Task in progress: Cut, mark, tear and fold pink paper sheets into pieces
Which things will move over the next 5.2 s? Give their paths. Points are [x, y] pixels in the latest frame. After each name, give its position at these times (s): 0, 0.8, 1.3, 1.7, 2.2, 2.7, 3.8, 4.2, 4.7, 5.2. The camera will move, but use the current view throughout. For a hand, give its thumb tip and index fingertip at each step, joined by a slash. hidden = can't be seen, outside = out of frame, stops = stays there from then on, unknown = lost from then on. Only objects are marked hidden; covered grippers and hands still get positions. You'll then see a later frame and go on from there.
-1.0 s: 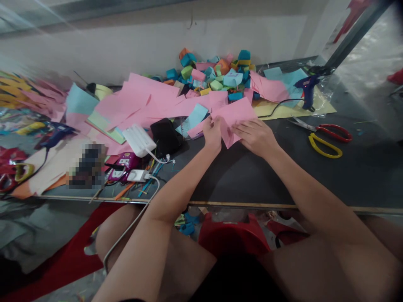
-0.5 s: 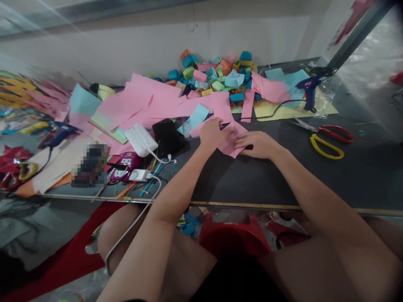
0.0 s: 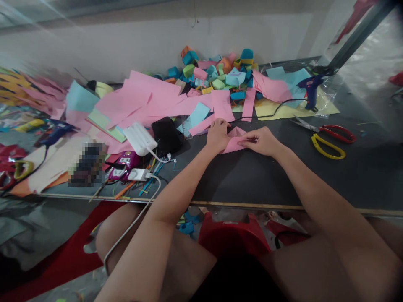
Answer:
pink paper sheet: [235, 141] [240, 134] [241, 134] [244, 135] [245, 135] [243, 121] [243, 120] [245, 112] [231, 112] [230, 111]
left hand: [230, 134]/[231, 128] [240, 124]/[240, 128] [243, 127]/[242, 129] [244, 128]/[242, 130] [246, 127]/[242, 134] [239, 125]/[241, 120] [237, 125]/[239, 120] [244, 131]/[243, 120] [242, 115]/[235, 119] [241, 113]/[233, 119]
right hand: [238, 143]/[237, 144] [244, 129]/[253, 136] [245, 126]/[250, 128] [246, 121]/[245, 125] [246, 120]/[245, 125] [248, 119]/[250, 120] [252, 114]/[250, 122] [245, 116]/[249, 129] [251, 118]/[248, 125] [249, 118]/[250, 123]

